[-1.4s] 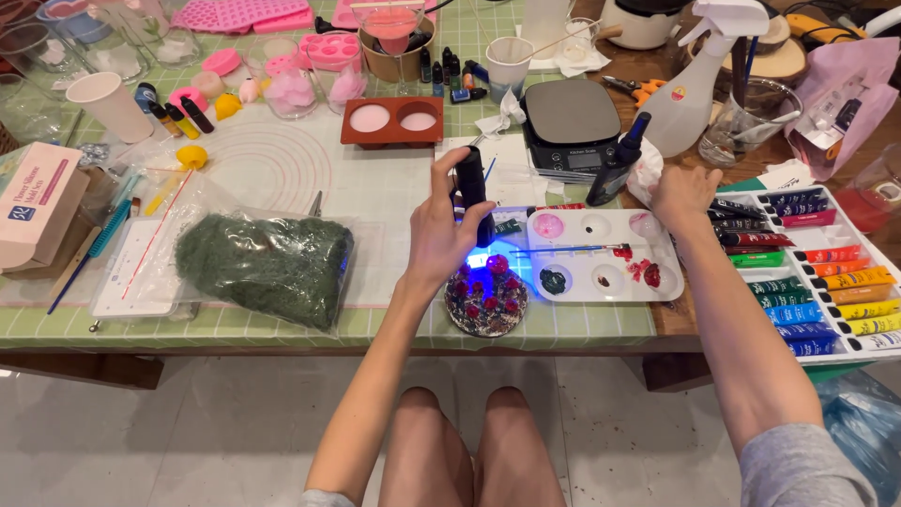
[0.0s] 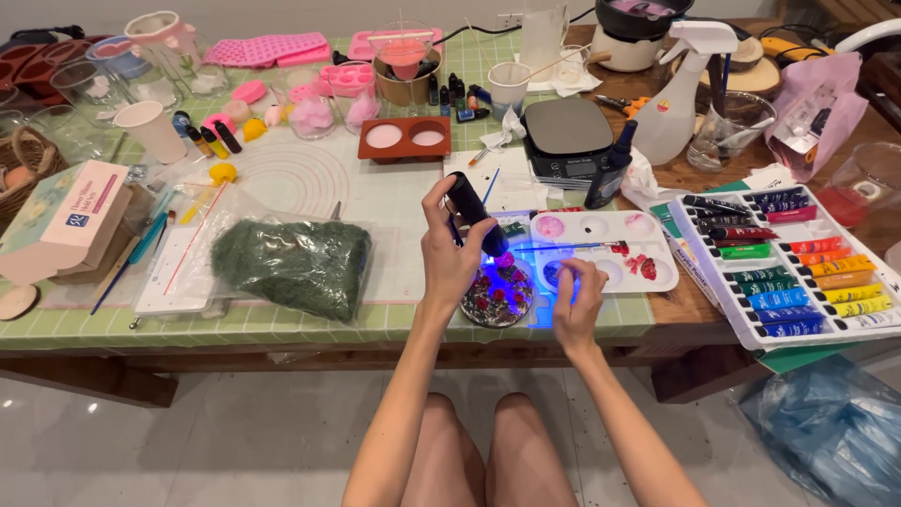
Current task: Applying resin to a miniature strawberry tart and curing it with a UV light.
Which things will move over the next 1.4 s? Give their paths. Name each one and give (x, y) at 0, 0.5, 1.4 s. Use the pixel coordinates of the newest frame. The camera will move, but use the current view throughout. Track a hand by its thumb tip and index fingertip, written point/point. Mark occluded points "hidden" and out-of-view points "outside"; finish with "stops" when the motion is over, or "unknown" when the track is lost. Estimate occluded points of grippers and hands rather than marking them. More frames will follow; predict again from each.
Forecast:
left hand: (490, 219)/(450, 180) (496, 227)/(458, 185) (506, 231)/(470, 189)
right hand: (566, 271)/(564, 262) (556, 271)/(553, 268) (549, 276)/(549, 272)

